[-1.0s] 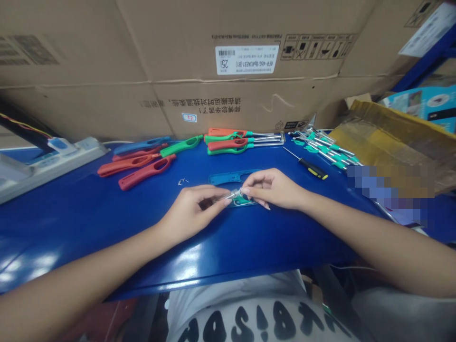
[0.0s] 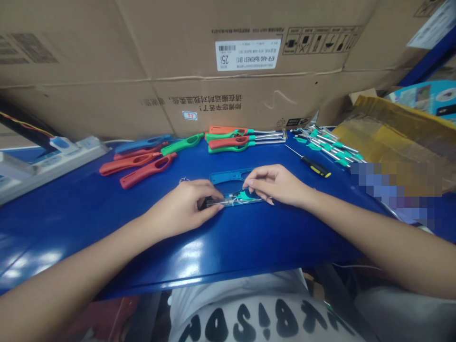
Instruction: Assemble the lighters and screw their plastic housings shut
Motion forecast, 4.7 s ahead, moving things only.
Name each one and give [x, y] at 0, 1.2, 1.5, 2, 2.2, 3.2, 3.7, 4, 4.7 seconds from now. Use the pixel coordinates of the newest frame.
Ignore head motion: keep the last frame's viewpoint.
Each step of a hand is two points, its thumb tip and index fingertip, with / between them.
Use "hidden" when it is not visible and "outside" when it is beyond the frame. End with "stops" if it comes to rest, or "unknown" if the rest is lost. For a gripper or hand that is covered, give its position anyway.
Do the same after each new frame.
blue lighter body with metal nozzle: [239, 199] [232, 202] [231, 201] [231, 201] [230, 202] [238, 200] [244, 199] stops
left hand: [222, 204]/[227, 201] [224, 203]/[226, 202] [224, 204]/[227, 203] [221, 205]/[225, 203] [221, 205]/[225, 204] [220, 206]/[224, 202] [229, 218]/[242, 205] [230, 219]/[245, 206] [225, 211]/[244, 205]
right hand: [244, 184]/[245, 189] [244, 205]/[230, 199] [248, 209]/[232, 200] [250, 211]/[233, 196] [251, 212]/[233, 198] [256, 197]/[242, 192] [255, 201]/[255, 204] [255, 200]/[254, 204] [256, 182]/[247, 181]

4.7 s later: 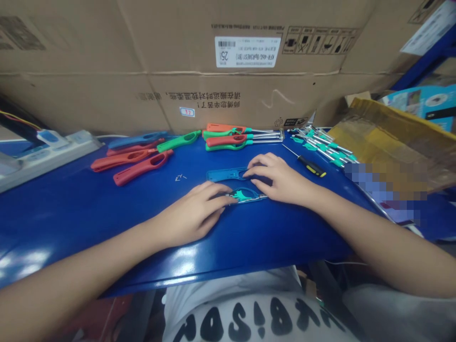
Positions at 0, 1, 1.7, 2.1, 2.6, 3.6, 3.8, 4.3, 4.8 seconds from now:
blue lighter body with metal nozzle: [242, 197] [237, 200] [235, 202] [235, 202] [234, 197] [232, 211] [233, 204] [232, 194] [225, 177]
blue plastic housing half: [231, 175] [233, 185] [232, 197] [233, 197] [232, 194] [230, 208] [230, 201] [230, 191] [222, 176]
left hand: [222, 209]/[240, 203] [217, 196]/[224, 184] [216, 208]/[223, 199] [217, 207]/[222, 199] [219, 201]/[221, 191] [230, 220]/[214, 215] [225, 214]/[212, 207] [221, 202]/[222, 191] [210, 188]/[209, 181]
right hand: [253, 181]/[244, 179] [245, 192]/[238, 175] [243, 204]/[237, 191] [244, 206]/[237, 190] [244, 199]/[240, 195] [243, 214]/[233, 208] [246, 208]/[240, 197] [247, 193]/[245, 189] [275, 164]/[274, 161]

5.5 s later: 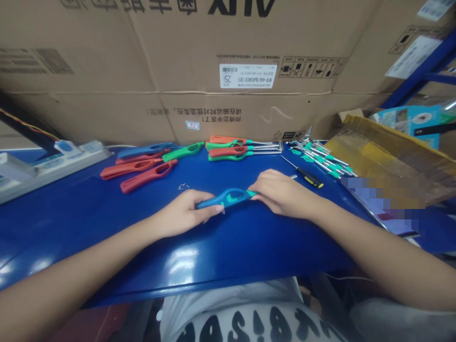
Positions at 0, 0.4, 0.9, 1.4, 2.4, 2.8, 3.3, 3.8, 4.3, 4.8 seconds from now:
blue lighter body with metal nozzle: [232, 199] [230, 201] [231, 201] [236, 198] [250, 206] [241, 215] [250, 207] stops
blue plastic housing half: [227, 198] [224, 200] [226, 201] [231, 198] [245, 207] [238, 214] [246, 207] stops
black and yellow screwdriver: [306, 176] [306, 176] [306, 176] [306, 176] [267, 159] [218, 187] [240, 170] [251, 173] stops
small silver screw: hidden hidden hidden hidden hidden hidden [204, 166] [211, 177] [214, 181] [211, 177]
left hand: [226, 207]/[219, 218] [222, 205]/[223, 221] [222, 212]/[214, 218] [219, 206]/[223, 190] [226, 221]/[236, 204] [229, 230]/[239, 210] [231, 224]/[242, 205] [221, 193]/[227, 185] [213, 187]/[218, 182] [216, 183]/[219, 182]
right hand: [252, 198]/[248, 195] [254, 201]/[248, 196] [253, 199]/[249, 196] [257, 196]/[259, 194] [267, 167]/[264, 165] [219, 189]/[216, 189] [241, 170]/[245, 168] [252, 173]/[255, 170] stops

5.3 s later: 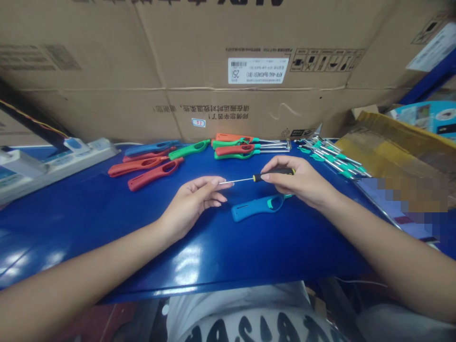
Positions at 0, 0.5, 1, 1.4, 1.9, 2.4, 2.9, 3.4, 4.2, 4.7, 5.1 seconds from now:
black and yellow screwdriver: [263, 177] [263, 176] [263, 175] [277, 159] [272, 172] [277, 178] [252, 172] [254, 175] [252, 181] stops
small silver screw: [220, 184] [221, 181] [222, 181] [234, 179] [234, 205] [239, 209] stops
left hand: [223, 181]/[225, 181] [218, 178]/[224, 176] [227, 185]/[225, 182] [236, 200]/[233, 197] [241, 210]/[237, 208] [243, 215]/[240, 214] [244, 218]/[242, 215] [240, 227]/[244, 202] [239, 225]/[244, 209] [240, 225]/[242, 211] [241, 224]/[242, 213]
right hand: [260, 176]/[264, 174] [260, 176]/[264, 173] [262, 175]/[265, 174] [280, 147]/[283, 143] [271, 157]/[279, 151] [265, 180]/[282, 151] [242, 174]/[247, 130] [249, 179]/[253, 141] [244, 190]/[247, 150] [243, 190]/[245, 152] [244, 191]/[246, 153]

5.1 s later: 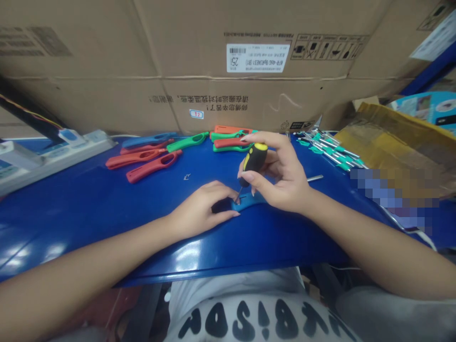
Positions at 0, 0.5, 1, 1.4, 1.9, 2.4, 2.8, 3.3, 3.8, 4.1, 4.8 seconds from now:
right hand: [243, 180]/[244, 142] [241, 180]/[243, 140] [240, 177]/[245, 134] [239, 185]/[241, 144] [252, 167]/[238, 134] [246, 171]/[238, 141] [243, 179]/[239, 149] [251, 168]/[239, 137] [243, 173]/[236, 133] [253, 163]/[237, 133] [260, 160]/[229, 144]

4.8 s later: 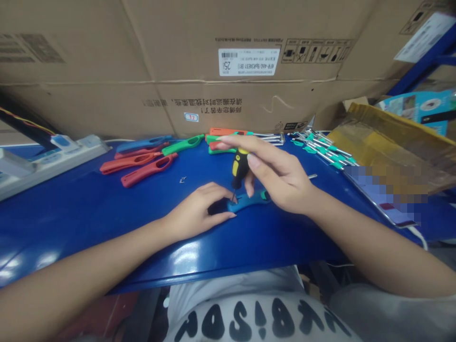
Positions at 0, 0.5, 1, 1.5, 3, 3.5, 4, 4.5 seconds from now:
black and yellow screwdriver: [240, 169] [245, 169] [241, 185] [239, 171] [240, 173] [245, 177] [240, 169] [242, 168]
right hand: [251, 162]/[221, 147] [234, 180]/[224, 150] [243, 186]/[224, 165] [248, 169]/[222, 147] [238, 183]/[221, 155] [244, 175]/[229, 158] [251, 161]/[223, 142] [243, 164]/[230, 149]

